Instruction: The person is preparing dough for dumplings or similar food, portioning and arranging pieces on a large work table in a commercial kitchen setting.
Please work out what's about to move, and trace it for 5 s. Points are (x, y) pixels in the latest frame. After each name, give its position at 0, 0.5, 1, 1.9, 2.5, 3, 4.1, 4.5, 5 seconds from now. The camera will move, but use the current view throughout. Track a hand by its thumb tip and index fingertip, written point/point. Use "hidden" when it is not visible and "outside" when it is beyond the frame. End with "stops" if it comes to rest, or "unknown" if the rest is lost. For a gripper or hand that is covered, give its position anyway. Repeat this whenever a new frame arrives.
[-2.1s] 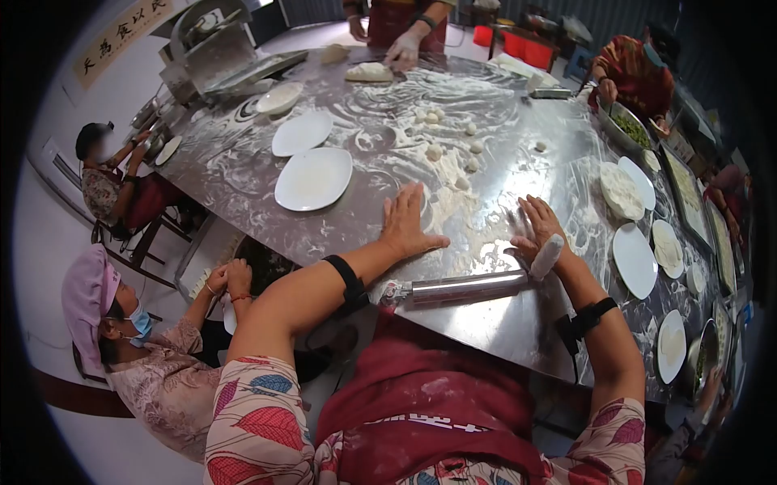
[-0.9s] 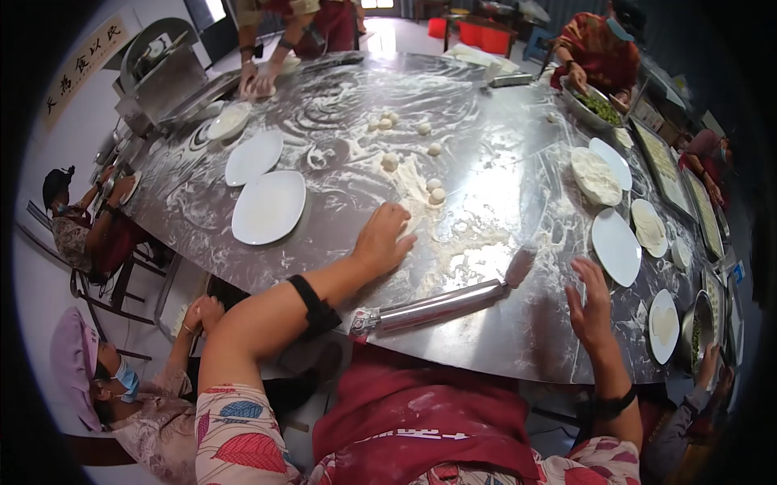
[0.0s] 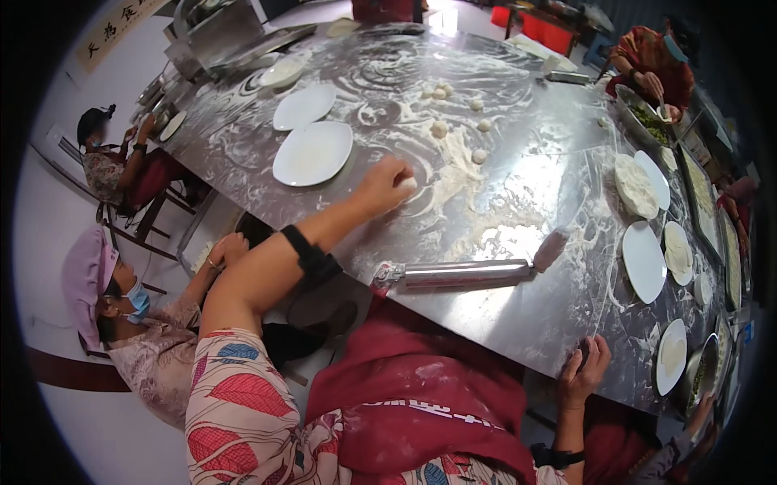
small dough piece: (408, 184) (400, 205) stops
small dough piece: (439, 129) (439, 129) (439, 129) (405, 173) (369, 198) (383, 197) (353, 207) stops
small dough piece: hidden hidden hidden hidden (376, 199) (408, 238) (399, 238) (395, 238) (369, 240)
left hand: (413, 190)/(408, 177) (418, 155)/(403, 130) (437, 191)/(428, 164) (401, 183)/(399, 167) (371, 205)/(369, 183) (385, 201)/(385, 189) (358, 213)/(355, 199) (379, 234)/(380, 209) (370, 251)/(370, 233)
right hand: (582, 352)/(591, 340) (577, 350)/(589, 337) (574, 349)/(589, 336) (572, 351)/(587, 337) (551, 325)/(562, 301) (412, 227)/(417, 193) (398, 246)/(395, 227) (508, 272)/(507, 252) (566, 348)/(571, 336)

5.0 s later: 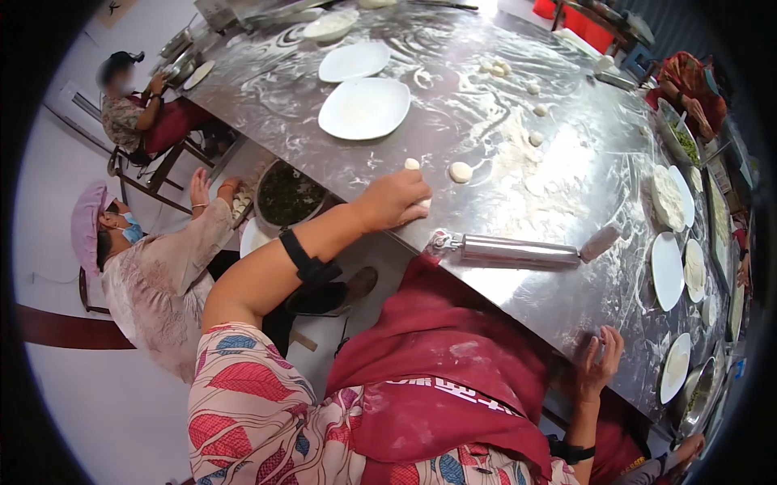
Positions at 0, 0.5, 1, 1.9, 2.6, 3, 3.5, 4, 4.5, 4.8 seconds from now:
small dough piece: (412, 165) hidden hidden (423, 165) (557, 189) stops
small dough piece: (424, 202) (537, 220) stops
bunch of small dough pieces: (497, 68) (497, 68) (497, 68) (497, 68) (497, 68) (497, 68) (513, 77) (500, 81) (461, 138) (455, 133)
left hand: (426, 213)/(428, 194) (459, 168)/(446, 130) (461, 176)/(448, 138) (408, 213)/(428, 158) (543, 147)/(551, 138) (529, 124)/(532, 109) (529, 93)/(527, 87) (503, 86)/(504, 78) (452, 144)/(462, 118) (422, 150)/(425, 122)

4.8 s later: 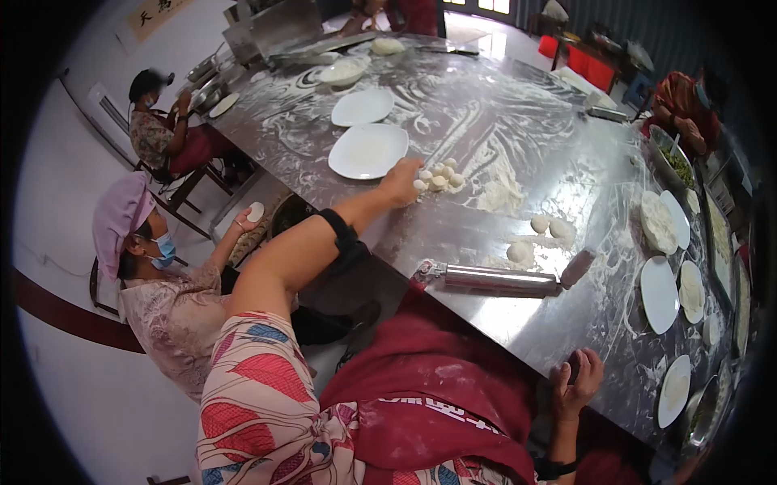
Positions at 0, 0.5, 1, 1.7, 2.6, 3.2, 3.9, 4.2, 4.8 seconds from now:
small dough piece: (420, 186) (410, 209) (414, 230) hidden (498, 220) stops
small dough piece: hidden hidden hidden hidden (412, 197) (431, 209) (454, 223) (480, 219) (480, 219)
left hand: (417, 191)/(420, 165) (416, 215)/(410, 197) (419, 235)/(420, 220) (443, 222)/(421, 189) (415, 207)/(416, 189) (448, 224)/(423, 182) (445, 219)/(433, 202) (452, 186)/(446, 167) (422, 238)/(416, 214)

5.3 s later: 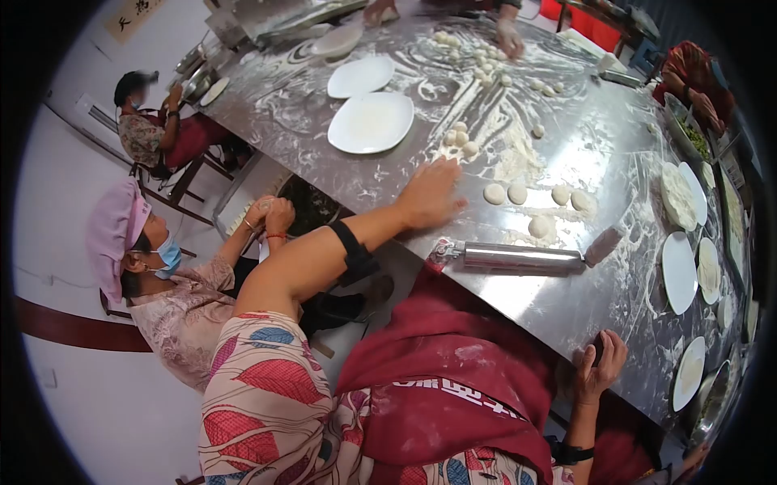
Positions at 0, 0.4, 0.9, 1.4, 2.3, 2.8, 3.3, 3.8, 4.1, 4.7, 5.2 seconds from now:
small dough piece: (432, 204) (439, 205) (512, 221) stops
small dough piece: hidden hidden hidden hidden hidden (438, 162) (439, 173) (446, 183) (436, 177) (404, 172) (410, 194)
small dough piece: hidden hidden hidden hidden hidden (449, 163) (451, 174) (459, 189) (446, 184) (435, 163) (447, 171)
left hand: (461, 199)/(452, 164) (438, 193)/(430, 191) (475, 168)/(475, 162) (456, 198)/(444, 161) (454, 146)/(443, 132) (444, 170)/(439, 153) (446, 178)/(443, 168) (451, 192)/(455, 177) (443, 186)/(445, 173) (409, 181)/(411, 168) (415, 204)/(412, 187)
right hand: (593, 343)/(605, 332) (593, 346)/(605, 337) (594, 347)/(606, 338) (590, 348)/(603, 338) (593, 346)/(604, 338) (591, 346)/(604, 337) (533, 252)/(539, 222) (463, 172)/(455, 184) (447, 172)/(444, 181) (431, 171)/(439, 166) (441, 184)/(453, 170)

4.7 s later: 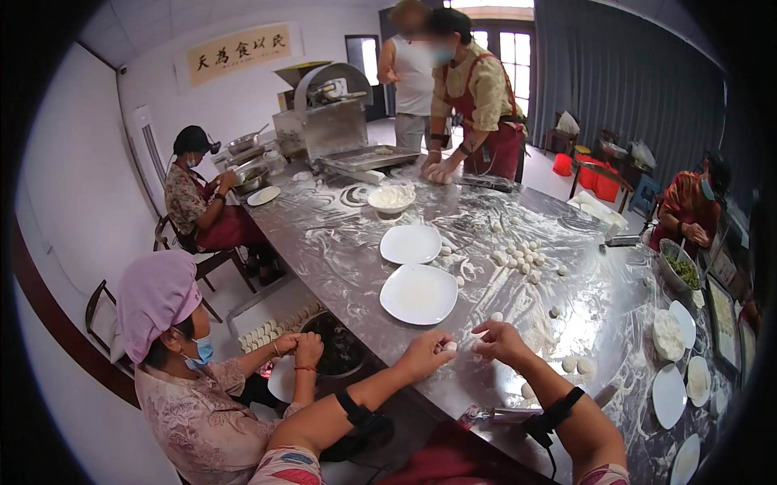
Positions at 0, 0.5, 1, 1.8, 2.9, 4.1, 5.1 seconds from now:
small dough piece: (450, 347) (449, 364) (508, 390) stops
small dough piece: (478, 343) (488, 350) (496, 357) stops
small dough piece: (497, 318) (497, 318) (497, 318) (497, 318) (497, 318) hidden (464, 364)
left hand: (453, 354)/(455, 343) (451, 372)/(451, 359) (450, 337)/(450, 333) (493, 356)/(478, 334) (490, 347)/(475, 321) (468, 370)/(468, 357) (460, 392)/(465, 354)
right hand: (473, 349)/(479, 345) (475, 357)/(485, 346) (543, 355)/(548, 334) (607, 456)/(615, 445) stops

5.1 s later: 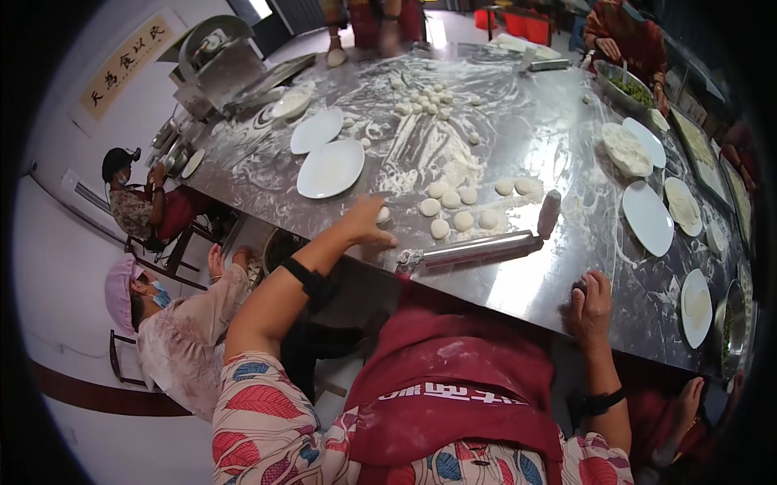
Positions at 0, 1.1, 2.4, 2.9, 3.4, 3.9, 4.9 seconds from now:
small dough piece: (474, 138) hidden hidden (411, 208) (471, 197) stops
left hand: (392, 245)/(386, 206) (477, 146)/(477, 145) (444, 212)/(426, 175) (408, 204)/(387, 192) (405, 166)/(405, 156) (373, 144)/(372, 143) (435, 217)/(420, 183)

